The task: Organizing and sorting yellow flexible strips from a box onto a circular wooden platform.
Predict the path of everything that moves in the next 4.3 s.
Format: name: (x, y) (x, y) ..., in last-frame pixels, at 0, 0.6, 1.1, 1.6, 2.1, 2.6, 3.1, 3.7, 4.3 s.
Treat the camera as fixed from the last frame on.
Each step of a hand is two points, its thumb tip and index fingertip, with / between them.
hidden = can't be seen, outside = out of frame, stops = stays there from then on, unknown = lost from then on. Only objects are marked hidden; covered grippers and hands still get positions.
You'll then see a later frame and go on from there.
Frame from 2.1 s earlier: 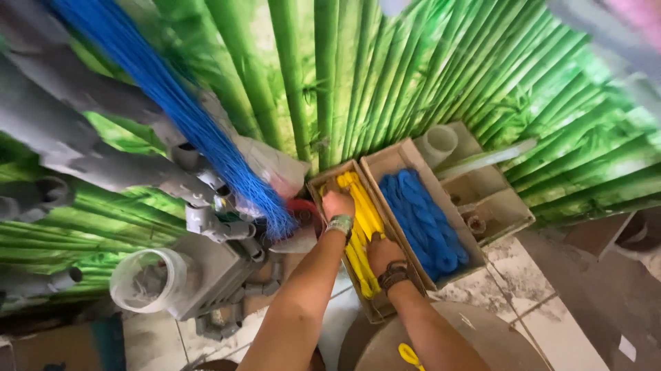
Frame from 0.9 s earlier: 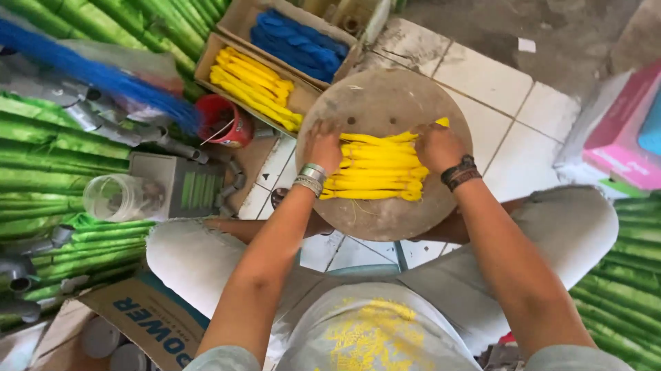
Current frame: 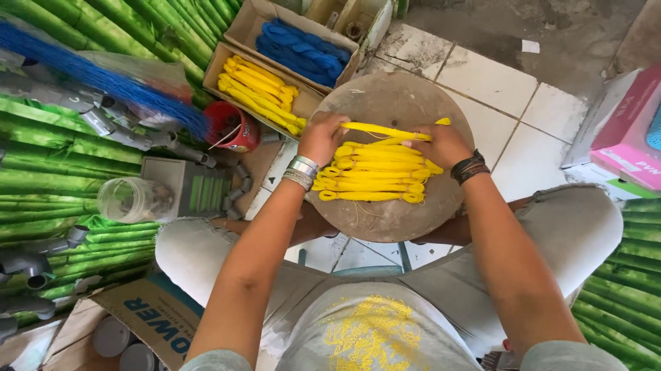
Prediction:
yellow cord bundle: (384, 130) (363, 117) (364, 115) (351, 108) (306, 90) (274, 93) (287, 104) (282, 99) hidden
left hand: (346, 128)/(348, 118) (343, 90)/(330, 75) (335, 94)/(326, 67) (312, 97)/(290, 70) (269, 62)/(266, 59) (245, 66)/(254, 70) (264, 82)/(263, 89) (257, 77)/(257, 84) (274, 70)/(278, 71)
right hand: (406, 142)/(409, 134) (392, 154)/(391, 143) (385, 140)/(392, 129) (399, 139)/(401, 123) (335, 124)/(339, 112) (301, 108)/(303, 111) (307, 106)/(308, 113) (295, 105)/(297, 99) (338, 104)/(329, 90)

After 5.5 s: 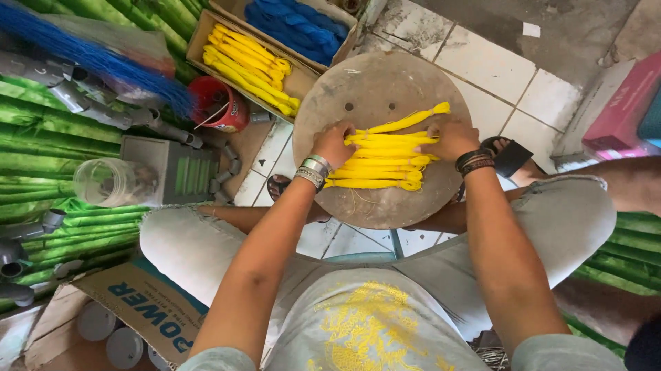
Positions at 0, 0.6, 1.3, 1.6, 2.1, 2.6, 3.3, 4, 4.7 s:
yellow cord bundle: (390, 139) (383, 120) (401, 148) (367, 127) (324, 99) (273, 59) (252, 82) (261, 98) hidden
left hand: (355, 146)/(354, 134) (344, 124)/(344, 109) (393, 144)/(397, 146) (380, 205)/(391, 191) (356, 168)/(358, 160) (324, 110)/(306, 100) (285, 93)/(285, 95) (285, 107)/(284, 106) (325, 95)/(321, 91)
right hand: (417, 149)/(430, 139) (425, 121)/(420, 115) (385, 128)/(381, 129) (344, 86)/(340, 78) (317, 59)/(291, 59) (232, 20)/outside (233, 59)/(227, 47) (221, 73)/(219, 72) (315, 49)/(303, 35)

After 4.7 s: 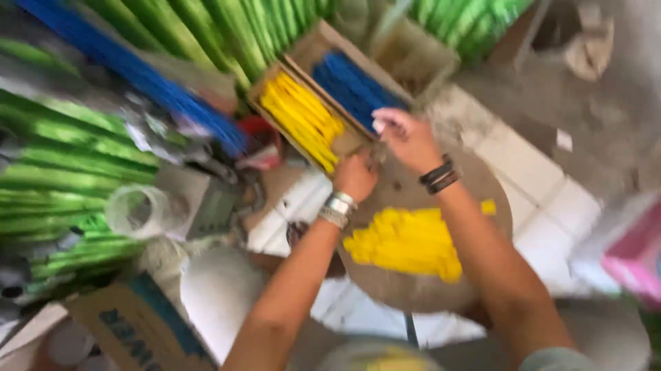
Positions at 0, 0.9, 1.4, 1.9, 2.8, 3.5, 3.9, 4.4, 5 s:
yellow cord bundle: hidden (449, 201) (450, 192) (446, 213) (310, 95) (307, 112) (303, 108) hidden hidden
left hand: (376, 164)/(370, 157) (418, 210)/(414, 198) (426, 181)/(422, 163) (447, 278)/(460, 265) (349, 138)/(343, 136) (325, 145)/(329, 147) (322, 132)/(321, 134) (390, 184)/(384, 175) (398, 203)/(396, 188)
right hand: (383, 127)/(376, 112) (481, 197)/(480, 185) (464, 204)/(466, 193) (445, 180)/(431, 160) (312, 102)/(310, 82) (298, 107)/(302, 108) (296, 109)/(294, 92) (426, 166)/(428, 158) (448, 214)/(455, 197)

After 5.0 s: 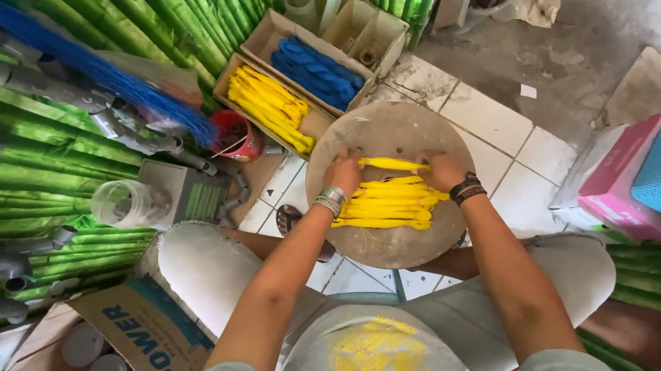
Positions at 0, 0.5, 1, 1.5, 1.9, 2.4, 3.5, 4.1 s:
yellow cord bundle: (393, 164) (380, 150) (389, 145) (358, 123) (328, 100) (273, 95) (278, 99) hidden
left hand: (364, 167)/(362, 154) (355, 132)/(352, 136) (397, 190)/(392, 190) (374, 186)/(383, 166) (345, 148)/(343, 141) (273, 96)/(276, 96) (273, 90)/(268, 94) (355, 149)/(352, 141)
right hand: (414, 170)/(420, 154) (405, 166)/(404, 152) (385, 125)/(379, 111) (366, 100)/(343, 80) (329, 99)/(323, 73) (283, 104)/(278, 88) (283, 113)/(279, 101) (396, 150)/(392, 141)

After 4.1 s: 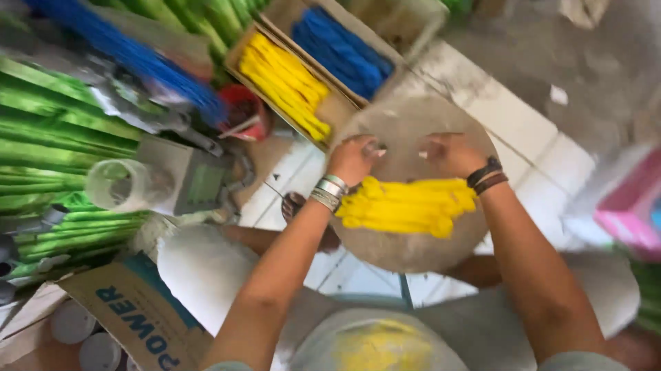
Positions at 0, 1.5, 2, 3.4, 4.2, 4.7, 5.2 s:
yellow cord bundle: (415, 187) (456, 144) (394, 134) (305, 108) hidden hidden hidden
left hand: (382, 149)/(378, 139) (401, 151)/(400, 167) (363, 113)/(363, 138) (272, 81)/(279, 89) (370, 112)/(366, 96) (388, 185)/(381, 170) (386, 189)/(385, 171)
right hand: (423, 153)/(419, 142) (424, 148)/(419, 140) (442, 156)/(427, 137) (316, 114)/(314, 102) (422, 140)/(421, 132) (443, 194)/(448, 176) (448, 191)/(452, 172)

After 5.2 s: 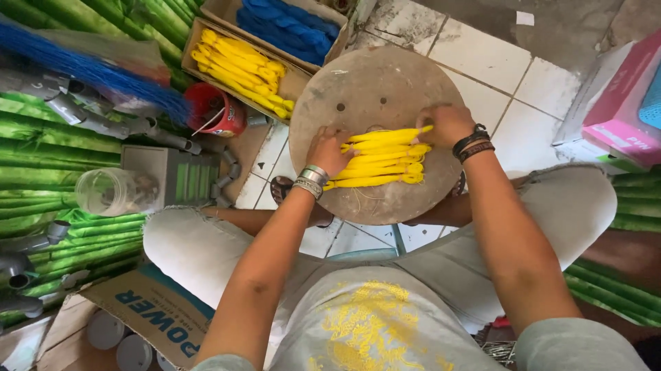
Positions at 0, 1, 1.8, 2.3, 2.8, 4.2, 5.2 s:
yellow cord bundle: (388, 136) (377, 105) (295, 113) (269, 89) (266, 85) hidden hidden
yellow cord bundle: (386, 148) (386, 148) (386, 148) hidden hidden (374, 120) (379, 115)
left hand: (355, 151)/(352, 134) (358, 128)/(349, 119) (274, 68)/(275, 97) (240, 59)/(254, 72) (256, 77)/(253, 80) (346, 134)/(339, 136) (366, 141)/(371, 124)
right hand: (415, 139)/(418, 121) (406, 83)/(405, 79) (291, 103)/(285, 84) (288, 97)/(290, 94) (275, 85)/(276, 77) (414, 124)/(412, 119) (394, 81)/(396, 68)

